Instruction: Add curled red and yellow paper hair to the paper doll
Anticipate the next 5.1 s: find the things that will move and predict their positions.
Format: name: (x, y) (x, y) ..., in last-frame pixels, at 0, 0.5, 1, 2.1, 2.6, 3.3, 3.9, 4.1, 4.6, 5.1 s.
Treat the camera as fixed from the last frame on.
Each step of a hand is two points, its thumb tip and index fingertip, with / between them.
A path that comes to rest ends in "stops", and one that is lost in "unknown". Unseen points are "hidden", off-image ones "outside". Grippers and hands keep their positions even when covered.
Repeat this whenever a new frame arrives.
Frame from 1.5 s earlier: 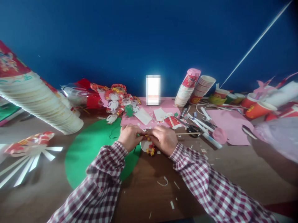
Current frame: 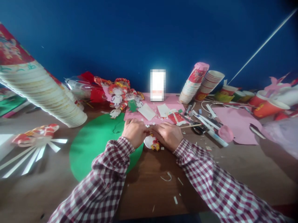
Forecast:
paper doll head with curled red and yellow hair: (151, 142) (152, 144) (153, 145) (153, 145) (153, 146) (152, 144) (155, 142) (157, 135) (157, 133) (155, 133)
thin wooden stick: (181, 128) (179, 127) (179, 126) (181, 127) (181, 128) (173, 132) (174, 132) (177, 128) (177, 129) (175, 130)
left hand: (149, 133)/(148, 134) (151, 137)/(148, 136) (152, 139)/(149, 138) (151, 139)/(150, 138) (152, 140)/(150, 139) (150, 137)/(150, 133) (147, 120)/(146, 119) (144, 117)/(142, 114) (158, 126)/(151, 115) (158, 126)/(157, 122)
right hand: (153, 132)/(152, 129) (154, 132)/(151, 129) (154, 131)/(151, 125) (155, 131)/(152, 126) (155, 131)/(152, 127) (151, 145)/(152, 130) (158, 140)/(156, 133) (160, 131)/(161, 127) (162, 125)/(161, 121) (161, 127)/(159, 122)

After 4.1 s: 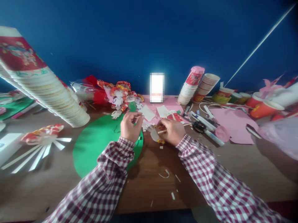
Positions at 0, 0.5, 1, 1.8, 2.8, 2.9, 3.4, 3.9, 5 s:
paper doll head with curled red and yellow hair: (156, 134) (156, 132) (153, 132) (152, 132) (153, 134) (154, 134) (152, 132) (151, 131) (151, 148)
left hand: (143, 117)/(141, 115) (156, 125)/(150, 115) (156, 125)/(155, 121) (155, 124)/(155, 121) (156, 125)/(157, 122) (156, 125)/(157, 122) (154, 123)/(155, 120) (152, 121)/(152, 117) (157, 128)/(157, 126)
right hand: (159, 130)/(159, 127) (160, 124)/(159, 120) (159, 126)/(157, 121) (159, 126)/(158, 123) (160, 127)/(158, 124) (160, 127)/(158, 123) (157, 126)/(157, 122) (163, 122)/(158, 117) (160, 125)/(154, 121)

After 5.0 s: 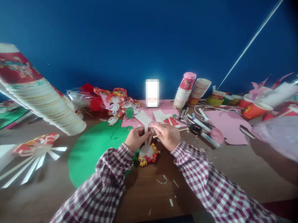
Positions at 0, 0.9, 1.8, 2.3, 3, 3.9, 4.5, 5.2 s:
left hand: (153, 133)/(153, 131) (149, 131)/(148, 127) (149, 129)/(150, 128) (148, 130)/(148, 129) (143, 125)/(143, 123) (147, 129)/(149, 129) (147, 128)/(149, 129) (148, 128)/(145, 137)
right hand: (156, 129)/(150, 126) (153, 128)/(155, 130) (154, 129)/(153, 128) (154, 130)/(151, 127) (154, 129)/(153, 129) (154, 131)/(150, 129) (153, 131)/(150, 130) (152, 131)/(149, 131)

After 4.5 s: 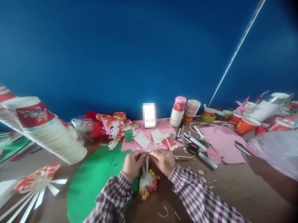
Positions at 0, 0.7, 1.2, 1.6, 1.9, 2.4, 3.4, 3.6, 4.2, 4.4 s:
left hand: (146, 154)/(148, 153) (146, 153)/(145, 162) (147, 154)/(149, 157) (148, 155)/(149, 157) (147, 155)/(150, 157) (148, 158)/(150, 155) (147, 159)/(146, 162) (147, 157)/(145, 163) (148, 156)/(147, 160) (147, 156)/(147, 160)

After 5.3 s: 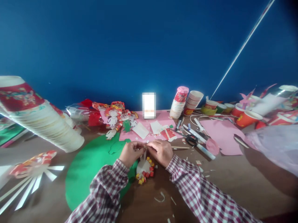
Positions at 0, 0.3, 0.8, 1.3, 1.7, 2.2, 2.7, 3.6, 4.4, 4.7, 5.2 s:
paper doll head with curled red and yellow hair: (144, 168) (144, 169) (143, 169) (144, 167) (144, 166) (144, 164) (143, 165) (143, 163) stops

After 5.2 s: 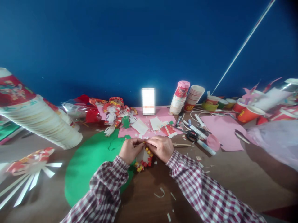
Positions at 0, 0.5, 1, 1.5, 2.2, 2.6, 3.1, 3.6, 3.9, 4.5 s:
paper doll head with curled red and yellow hair: (143, 158) (144, 157) (142, 157) (143, 156) (142, 154) (142, 153) (143, 155) (142, 154) stops

